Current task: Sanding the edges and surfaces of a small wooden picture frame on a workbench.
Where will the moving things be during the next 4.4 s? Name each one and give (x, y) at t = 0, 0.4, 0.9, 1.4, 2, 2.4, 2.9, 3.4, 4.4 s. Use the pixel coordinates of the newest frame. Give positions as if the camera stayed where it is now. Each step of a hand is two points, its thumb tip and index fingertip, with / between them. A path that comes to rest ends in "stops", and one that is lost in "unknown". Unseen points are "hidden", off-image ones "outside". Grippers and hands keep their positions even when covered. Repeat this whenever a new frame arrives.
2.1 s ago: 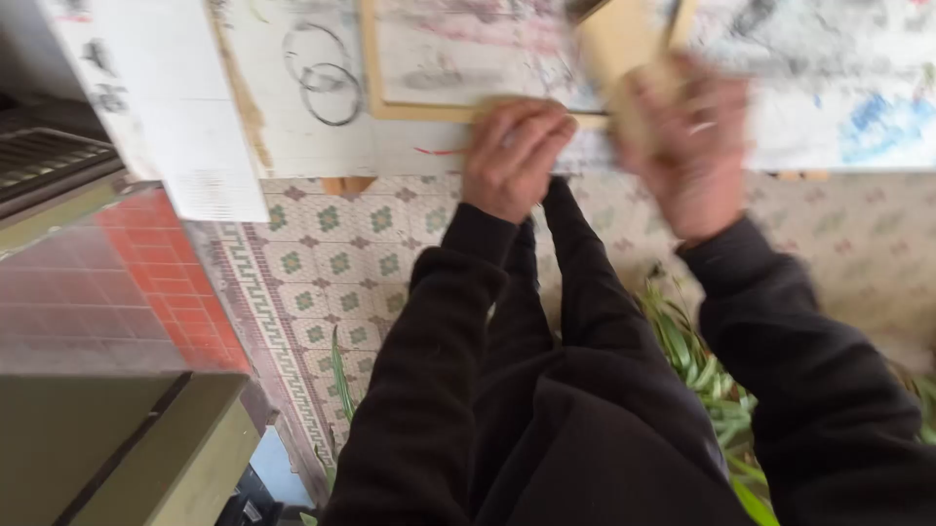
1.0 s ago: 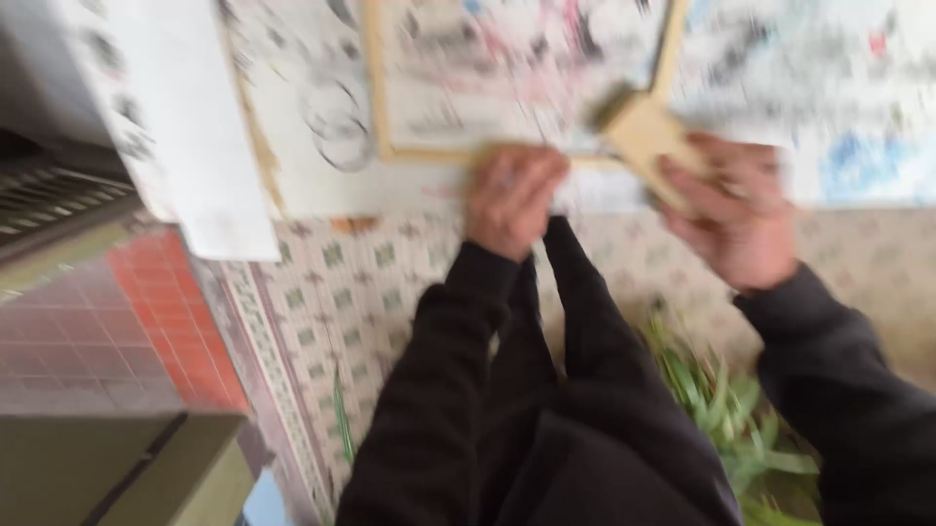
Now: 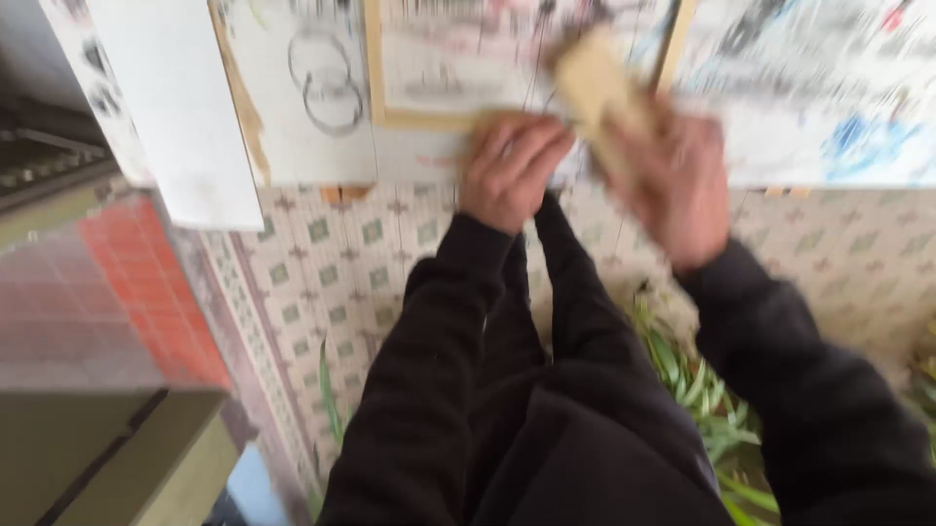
light wooden picture frame: (524, 35) (528, 7) outside (530, 8) outside outside outside outside outside
tan sanding block: (608, 108) (670, 111) (662, 114) (645, 125) (688, 109) (643, 82) (673, 54) (688, 47) (704, 67)
left hand: (550, 154)/(567, 134) (554, 137)/(565, 126) (554, 131)/(568, 119) (559, 135)/(573, 121) (558, 128)/(575, 116) (555, 136)/(571, 119) (560, 130)/(575, 114) (562, 124)/(580, 102) (570, 116)/(586, 102)
right hand: (609, 180)/(619, 128) (607, 138)/(622, 78) (656, 174)/(657, 131) (638, 185)/(647, 140) (674, 159)/(692, 108) (628, 149)/(654, 92) (660, 129)/(676, 74) (663, 125)/(691, 56) (686, 126)/(713, 74)

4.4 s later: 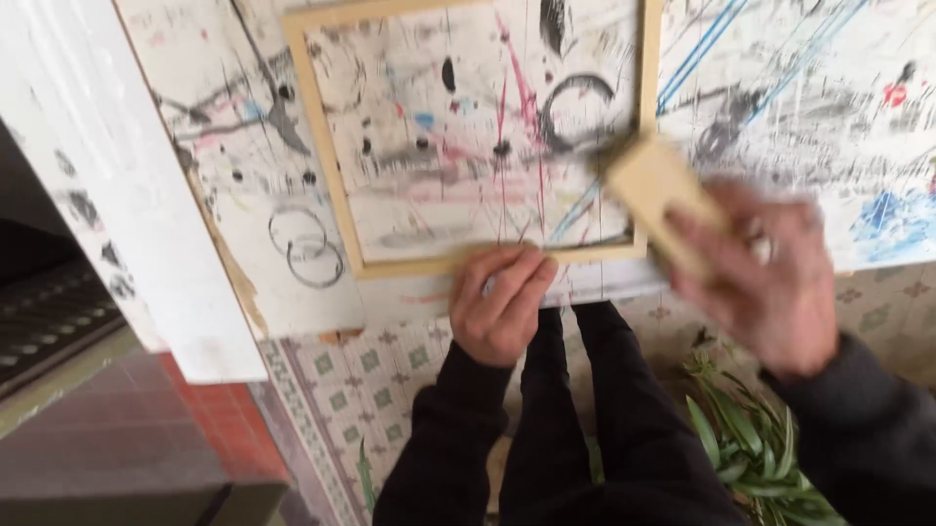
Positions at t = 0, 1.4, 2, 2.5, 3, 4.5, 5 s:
light wooden picture frame: (480, 131) (484, 145) (474, 144) (488, 140) (531, 136) (516, 152) (528, 143)
tan sanding block: (670, 205) (864, 338) (795, 373) (839, 366) (658, 211) (615, 193) (639, 179)
left hand: (537, 267)/(548, 258) (544, 280)/(554, 270) (648, 315)/(648, 267) (653, 182)/(631, 122) (557, 281)/(570, 248) (562, 280)/(569, 269) (567, 281)/(578, 266)
right hand: (664, 258)/(678, 216) (858, 360)/(881, 314) (827, 387)/(809, 340) (868, 414)/(866, 314) (662, 294)/(676, 264) (635, 279)/(640, 242) (644, 277)/(656, 239)

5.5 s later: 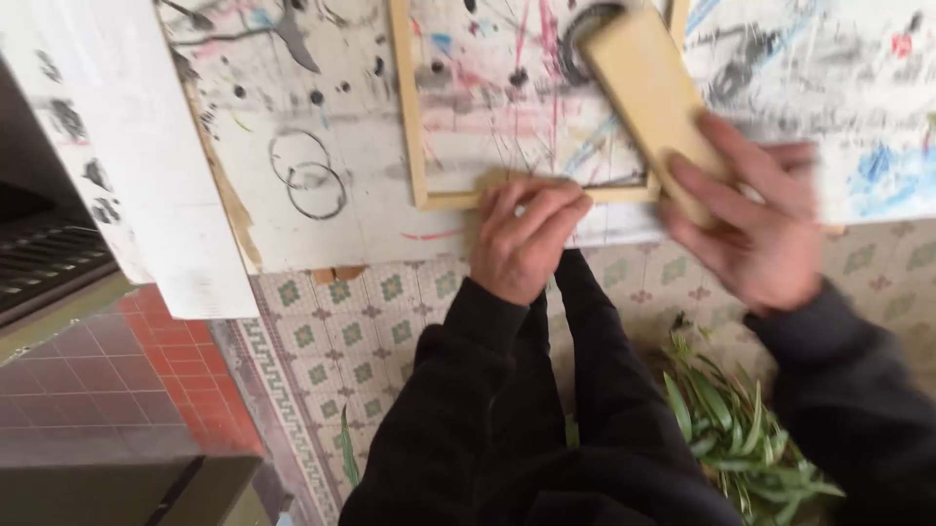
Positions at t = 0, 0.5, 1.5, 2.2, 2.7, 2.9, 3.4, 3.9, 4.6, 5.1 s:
light wooden picture frame: (535, 64) (536, 65) (522, 67) (525, 74) (529, 71) (525, 69) (523, 78) (514, 84) stops
tan sanding block: (658, 111) (671, 138) (633, 180) (622, 117) (672, 121) (629, 173) (594, 173) (598, 145) (656, 169) (611, 184)
right hand: (665, 211)/(678, 165) (677, 214)/(684, 184) (656, 264)/(656, 227) (634, 219)/(647, 176) (672, 202)/(688, 170) (647, 250)/(650, 216) (625, 255)/(622, 219) (627, 237)/(625, 194) (714, 216)/(700, 183) (641, 271)/(636, 231)

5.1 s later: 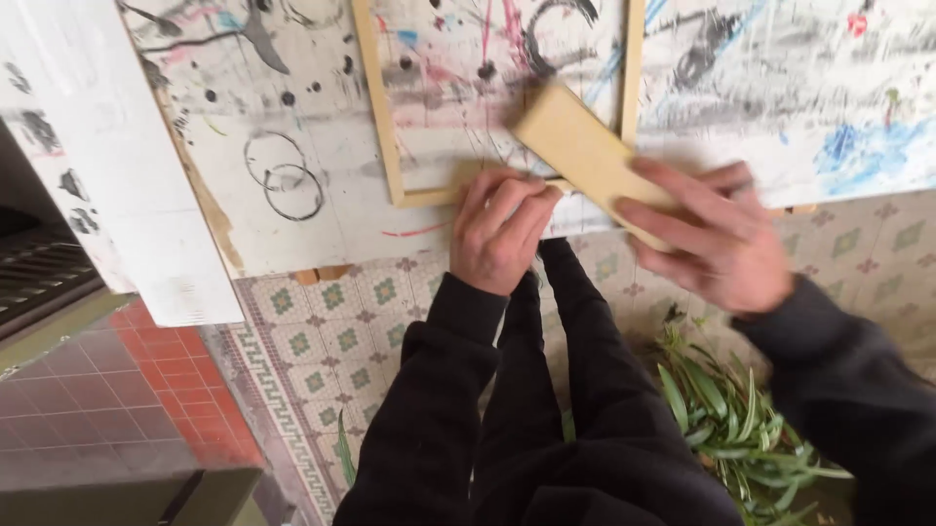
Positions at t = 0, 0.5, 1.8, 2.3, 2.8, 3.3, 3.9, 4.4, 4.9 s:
tan sanding block: (600, 167) (588, 133) (650, 128) (615, 164) (583, 137) (630, 107) (609, 112) (634, 97) (643, 112)
right hand: (630, 253)/(624, 212) (604, 217)/(603, 183) (665, 206)/(666, 167) (637, 250)/(639, 215) (617, 200)/(631, 154) (643, 192)/(652, 158) (645, 197)/(644, 161) (630, 180)/(644, 139) (649, 195)/(658, 161)

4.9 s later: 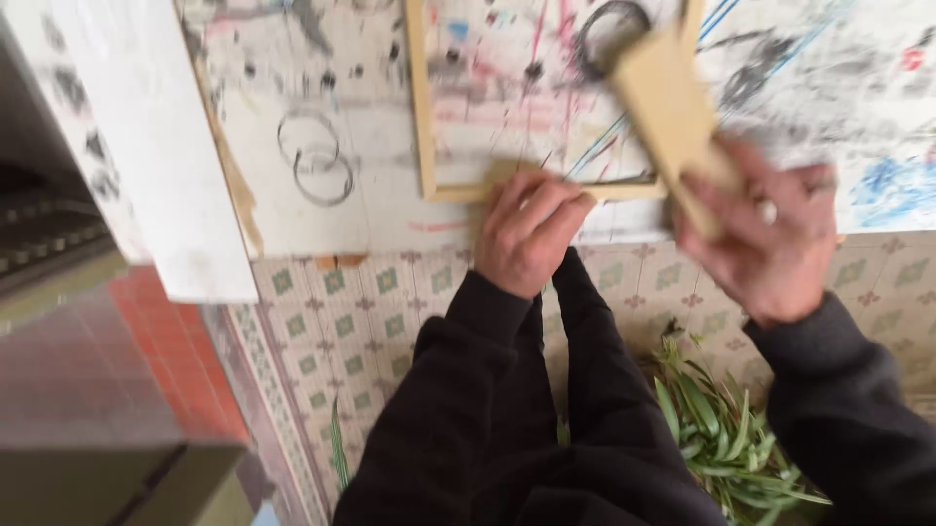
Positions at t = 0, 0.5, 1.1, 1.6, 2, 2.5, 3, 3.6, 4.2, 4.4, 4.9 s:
light wooden picture frame: (547, 61) (541, 69) (540, 67) (538, 40) (521, 46) (548, 12) (516, 49) (510, 49) (519, 56) (510, 47) (504, 50)
tan sanding block: (679, 131) (663, 174) (792, 187) (853, 317) (838, 290) (869, 286) (846, 264) (652, 170) (691, 133) (646, 167) (626, 160)
left hand: (576, 201)/(583, 191) (574, 204)/(582, 195) (579, 207)/(582, 199) (637, 228)/(649, 205) (659, 258)/(654, 193) (674, 91)/(641, 33) (538, 200)/(561, 156) (565, 190)/(580, 170) (567, 192)/(577, 177) stops
right hand: (678, 215)/(690, 182) (682, 246)/(693, 206) (786, 295)/(815, 259) (874, 292)/(824, 299) (869, 327)/(819, 280) (898, 334)/(870, 279) (838, 304)/(867, 232) (662, 236)/(668, 199) (688, 189)/(705, 147) (655, 246)/(663, 204) (639, 240)/(637, 190)

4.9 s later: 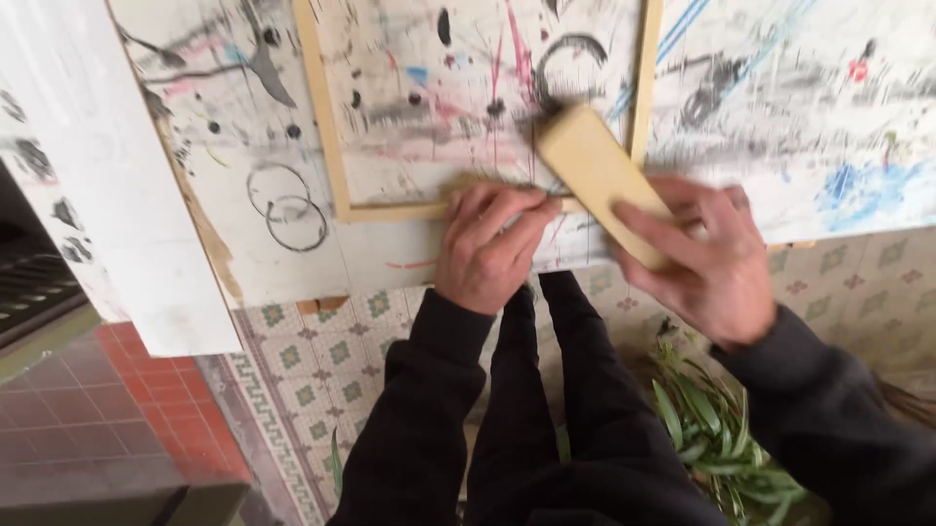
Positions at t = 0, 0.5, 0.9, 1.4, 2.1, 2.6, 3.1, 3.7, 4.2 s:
tan sanding block: (607, 184) (614, 153) (648, 171) (615, 186) (660, 132) (665, 163) (626, 194) (648, 178) (611, 198)
right hand: (624, 260)/(619, 213) (621, 223)/(636, 177) (650, 243)/(663, 196) (624, 262)/(628, 218) (645, 206)/(673, 162) (663, 222)/(675, 176) (635, 267)/(638, 225) (654, 250)/(664, 199) (622, 274)/(625, 229)

